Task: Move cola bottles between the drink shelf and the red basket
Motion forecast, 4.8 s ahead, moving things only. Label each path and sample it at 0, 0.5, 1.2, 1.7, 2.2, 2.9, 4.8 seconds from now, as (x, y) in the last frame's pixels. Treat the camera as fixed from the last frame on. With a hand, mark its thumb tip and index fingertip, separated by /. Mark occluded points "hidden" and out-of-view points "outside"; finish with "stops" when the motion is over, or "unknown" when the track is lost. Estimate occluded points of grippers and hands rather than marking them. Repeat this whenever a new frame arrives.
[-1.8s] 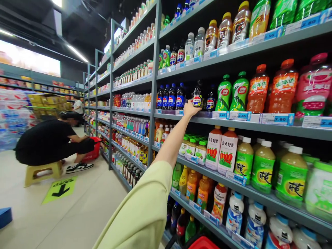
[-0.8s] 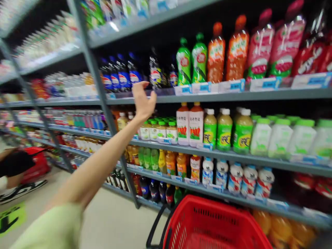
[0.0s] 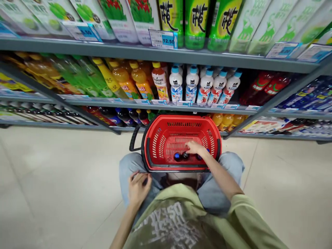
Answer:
black-capped Pepsi bottle: (185, 156) (184, 153) (183, 136) (179, 143) (191, 152) (192, 156) (171, 154)
left hand: (150, 174)/(150, 178) (150, 175)/(150, 178) (151, 171)/(152, 169) (173, 154)/(165, 143) (176, 162)/(184, 170) (175, 162)/(186, 181) (173, 166)/(169, 151)
right hand: (187, 153)/(186, 147) (187, 151)/(189, 147) (188, 130)/(190, 130) (195, 129)/(196, 132) (200, 126)/(204, 132) (198, 127)/(203, 134) (167, 161)/(169, 150)

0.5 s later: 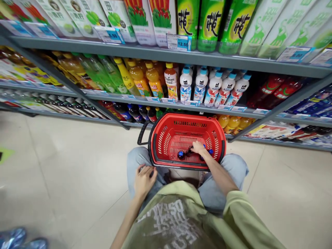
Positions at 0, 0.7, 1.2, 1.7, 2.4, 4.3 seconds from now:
black-capped Pepsi bottle: (189, 151) (189, 133) (185, 140) (196, 149) (196, 152) (177, 149)
left hand: (156, 168)/(156, 171) (157, 165)/(158, 163) (179, 151)/(171, 140) (181, 157)/(188, 167) (179, 158)/(189, 177) (178, 161)/(174, 148)
right hand: (191, 149)/(193, 146) (194, 128)/(196, 129) (201, 128)/(202, 131) (206, 125)/(210, 132) (205, 126)/(209, 133) (173, 156)/(175, 147)

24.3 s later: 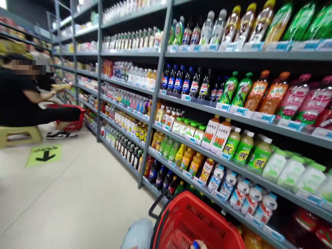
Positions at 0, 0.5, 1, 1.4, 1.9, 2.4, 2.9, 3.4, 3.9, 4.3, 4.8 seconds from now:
blue-capped Pepsi bottle with blue and yellow label: hidden (199, 229) (199, 247) outside outside outside outside outside outside outside outside

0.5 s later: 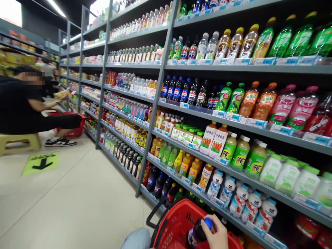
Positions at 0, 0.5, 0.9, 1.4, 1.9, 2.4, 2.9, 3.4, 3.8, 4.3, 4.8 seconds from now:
blue-capped Pepsi bottle with blue and yellow label: (198, 233) (197, 248) outside outside outside outside outside outside outside outside outside
right hand: (202, 220)/(204, 221) (218, 216)/(217, 220) (215, 205)/(217, 211) (211, 205)/(215, 213) (205, 209)/(215, 223) (204, 210)/(215, 224) (206, 208)/(216, 223) (212, 209)/(218, 221) (214, 210)/(221, 223) (214, 213)/(220, 225) (213, 215)/(219, 227)

